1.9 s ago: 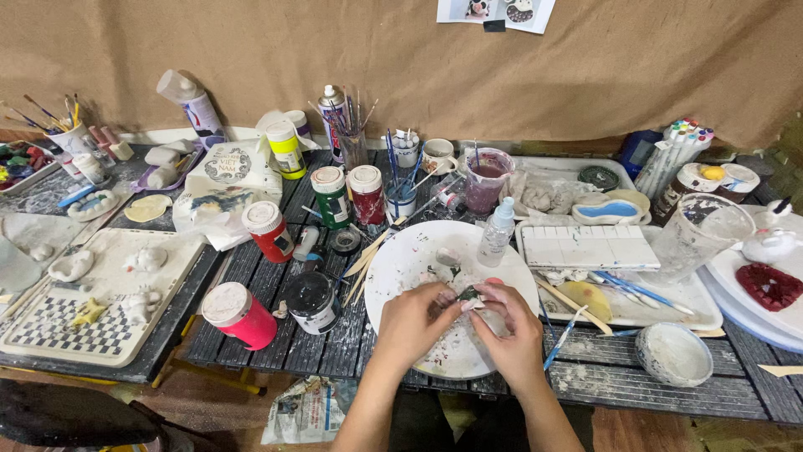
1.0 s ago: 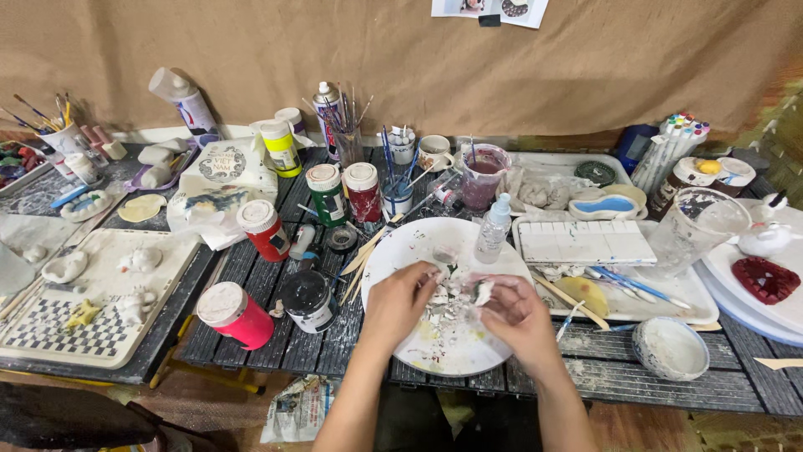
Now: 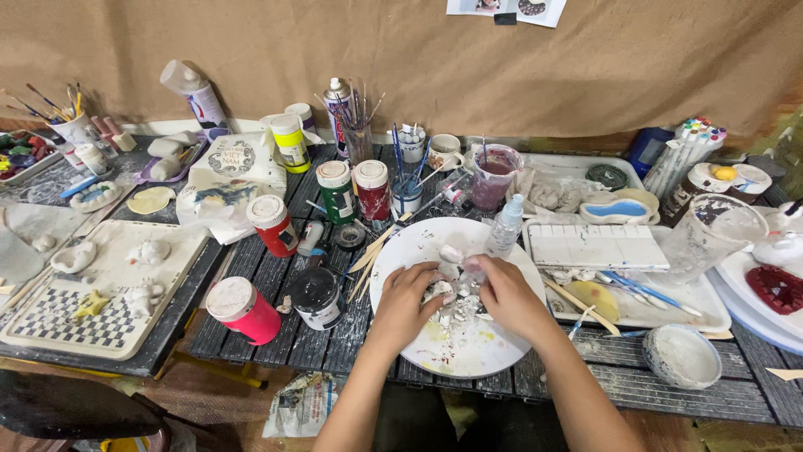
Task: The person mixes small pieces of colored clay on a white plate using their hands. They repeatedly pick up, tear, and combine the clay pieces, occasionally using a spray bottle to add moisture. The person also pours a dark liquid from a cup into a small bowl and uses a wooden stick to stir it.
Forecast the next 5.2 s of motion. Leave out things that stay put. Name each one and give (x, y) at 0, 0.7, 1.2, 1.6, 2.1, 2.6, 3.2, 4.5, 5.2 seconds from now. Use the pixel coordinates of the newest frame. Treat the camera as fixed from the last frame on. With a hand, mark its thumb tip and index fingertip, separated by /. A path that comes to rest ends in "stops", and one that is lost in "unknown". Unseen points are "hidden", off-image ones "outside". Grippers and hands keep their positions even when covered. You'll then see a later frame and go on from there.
broken white and dark clay pieces: (458, 299) (452, 297) (450, 299) (450, 298) (441, 295) (454, 295) (455, 298) (468, 292) (455, 294)
left hand: (444, 301)/(441, 277) (431, 287)/(432, 267) (408, 279)/(407, 261) (413, 302)/(412, 279) (409, 286)/(405, 260) (423, 282)/(418, 254) (428, 299)/(420, 282) (463, 282)/(456, 296) (425, 279)/(425, 258)
right hand: (483, 285)/(472, 261) (468, 283)/(466, 267) (559, 261)/(556, 243) (560, 268)/(564, 244) (457, 305)/(456, 279) (487, 288)/(495, 258) (490, 291)/(487, 281) (475, 283)/(479, 282) (489, 297)/(495, 278)

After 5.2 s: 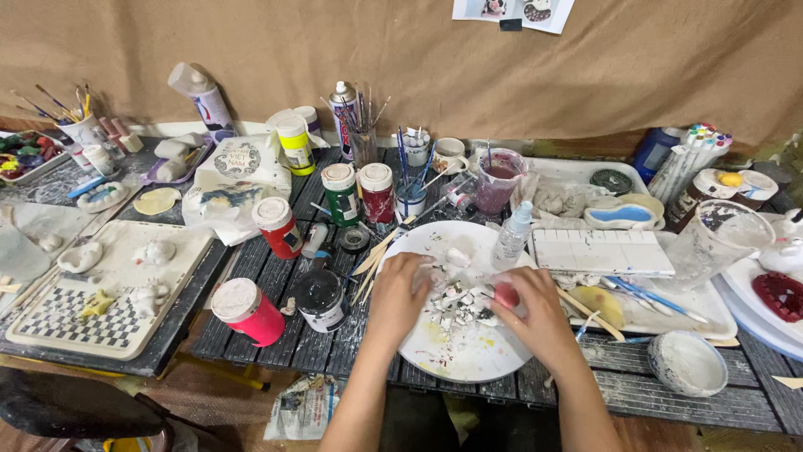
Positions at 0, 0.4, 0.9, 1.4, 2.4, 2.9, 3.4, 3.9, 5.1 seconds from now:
broken white and dark clay pieces: (458, 299) (447, 299) (461, 300) (485, 300) (466, 298) (478, 297) (471, 299) (463, 300) (471, 294)
left hand: (429, 283)/(429, 263) (431, 286)/(433, 260) (434, 287)/(441, 275) (474, 299)/(467, 304) (460, 273)/(458, 301) (483, 288)/(470, 279) (471, 275)/(465, 287) (452, 275)/(442, 274) (464, 268)/(457, 276)
right hand: (493, 303)/(499, 284) (456, 310)/(454, 283) (485, 302)/(490, 276) (485, 317)/(495, 290) (476, 269)/(480, 289) (484, 268)/(481, 298) (483, 262)/(475, 292) (473, 280)/(486, 284) (476, 261)/(471, 266)

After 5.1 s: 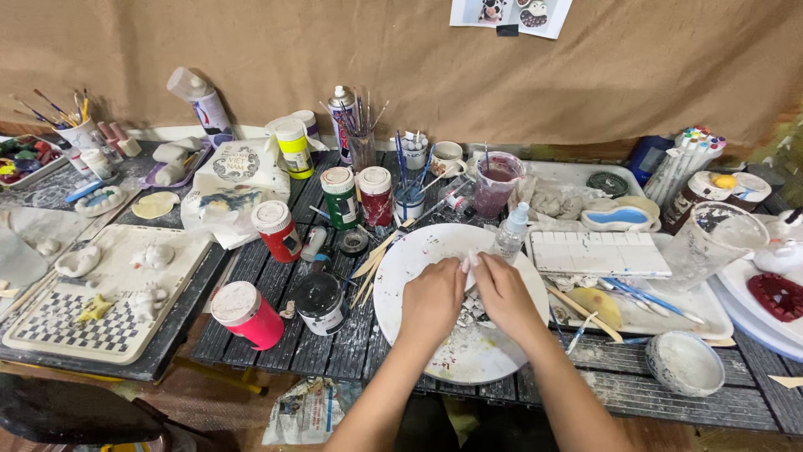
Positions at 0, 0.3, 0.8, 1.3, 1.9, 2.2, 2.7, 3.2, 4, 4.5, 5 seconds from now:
broken white and dark clay pieces: (470, 294) (469, 265) (466, 298) (460, 302) (475, 297) (472, 302) (462, 306) (472, 306) (503, 310) (529, 314) (529, 314)
clear spray bottle: (508, 242) (508, 242) (508, 242) (508, 242) (508, 242) (508, 242) (508, 242) (514, 245) (475, 314) (467, 308) (456, 302)
light blue spray nozzle cap: (518, 216) (518, 216) (518, 216) (518, 216) (518, 216) (518, 216) (518, 216) (524, 221) (497, 296) (502, 292) (525, 281)
left hand: (464, 267)/(456, 276) (462, 264)/(463, 275) (448, 274)/(439, 270) (438, 275)/(434, 259) (467, 278)/(465, 272) (457, 280)/(449, 272) (437, 292)/(438, 276) (466, 320)/(451, 274) (478, 332)/(470, 295) (463, 337)/(457, 303) (456, 332)/(455, 294)
right hand: (476, 260)/(471, 266) (476, 257)/(468, 272) (479, 272)/(486, 273) (489, 282)/(486, 263) (491, 269)/(484, 276) (494, 287)/(500, 280) (477, 311)/(492, 299) (504, 260)/(531, 231) (488, 283)/(495, 291) (491, 311)/(488, 278) (515, 296)/(502, 279)

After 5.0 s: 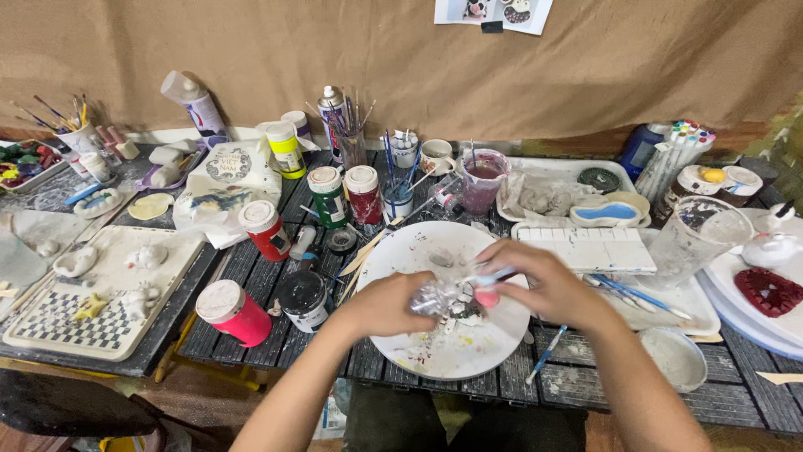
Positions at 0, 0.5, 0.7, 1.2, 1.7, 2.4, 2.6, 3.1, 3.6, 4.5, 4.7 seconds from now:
clear spray bottle: (429, 299) (413, 293) (414, 295) (403, 279) (427, 294) (478, 289) (490, 286) (518, 272) (537, 259) (505, 223) (503, 222)
light blue spray nozzle cap: (493, 276) (565, 295) (582, 296) (544, 296) (515, 275) (516, 266) (522, 264) (552, 247) (572, 231) (514, 202) (514, 198)
left hand: (434, 328)/(435, 291) (413, 312)/(413, 278) (413, 314)/(411, 277) (420, 294)/(410, 268) (439, 313)/(431, 278) (492, 313)/(485, 281) (508, 313)/(504, 288) (535, 301)/(531, 271) (550, 281)/(528, 238) (459, 331)/(431, 261) (460, 323)/(448, 272)
right hand: (490, 292)/(478, 276) (557, 311)/(554, 285) (568, 308)/(569, 283) (534, 308)/(539, 286) (517, 292)/(508, 261) (499, 280)/(497, 257) (519, 275)/(507, 239) (544, 256)/(534, 231) (535, 237)/(558, 230) (498, 205)/(520, 197) (503, 206)/(522, 201)

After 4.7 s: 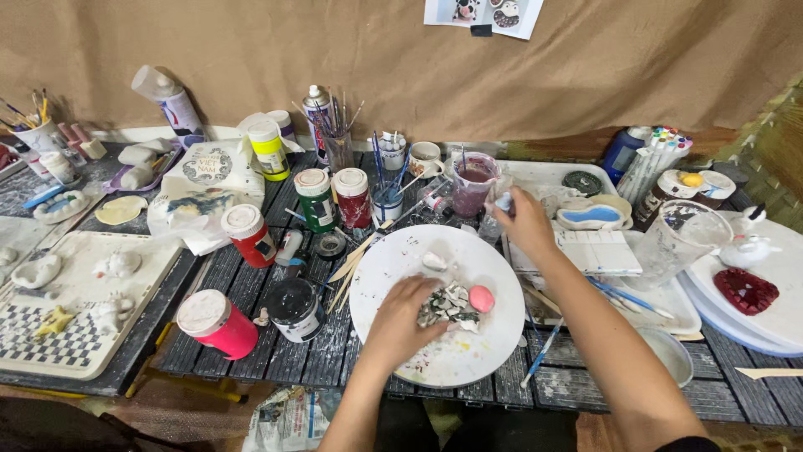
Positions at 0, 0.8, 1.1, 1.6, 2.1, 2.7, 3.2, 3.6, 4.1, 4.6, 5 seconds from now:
broken white and dark clay pieces: (448, 306) (449, 306) (447, 304) (436, 311) (433, 308) (426, 310) (407, 320) (403, 316) (420, 312) (416, 308) (415, 304)
white clay ball: (434, 261) (434, 261) (434, 261) (434, 261) (434, 261) (434, 261) (434, 261) (434, 261) (434, 253) (442, 255) (418, 281)
left hand: (451, 329)/(438, 277) (448, 297)/(448, 285) (451, 316)/(436, 276) (434, 331)/(424, 279) (423, 314)/(418, 281) (414, 322)/(418, 298) (416, 328)/(411, 295) (409, 309)/(412, 293) (417, 318)/(415, 298) (405, 287)/(404, 271) (411, 275)/(409, 263)
right hand: (491, 210)/(509, 204) (510, 217)/(536, 194) (481, 316)/(483, 263) (461, 330)/(458, 284) (461, 322)/(458, 286) (458, 338)/(457, 304) (431, 329)/(425, 300) (440, 313)/(434, 289) (452, 268)/(451, 243) (459, 247)/(452, 240) (432, 296)/(429, 274)

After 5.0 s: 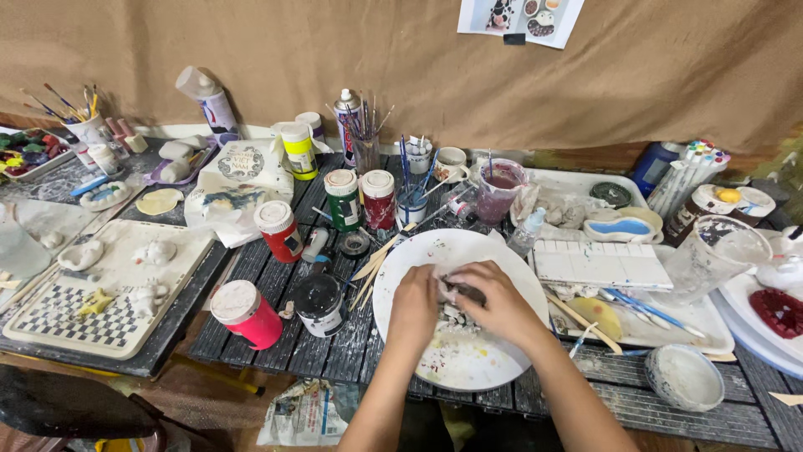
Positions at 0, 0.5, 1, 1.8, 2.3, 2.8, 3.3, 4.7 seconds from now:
white clay ball: (443, 284) (437, 289) (473, 301) (477, 308) (466, 299) (454, 286) (468, 283) (465, 287)
left hand: (435, 277)/(433, 266) (414, 283)/(416, 264) (457, 297)/(446, 291) (471, 297)/(471, 313) (453, 280)/(463, 302) (437, 268)/(443, 294) (469, 282)/(462, 288) (460, 267)/(463, 288)
right hand: (456, 300)/(453, 278) (440, 307)/(443, 278) (473, 306)/(473, 294) (485, 281)/(476, 311) (482, 273)/(468, 292) (474, 276)/(474, 273) (475, 269)/(463, 291) (484, 258)/(471, 285)

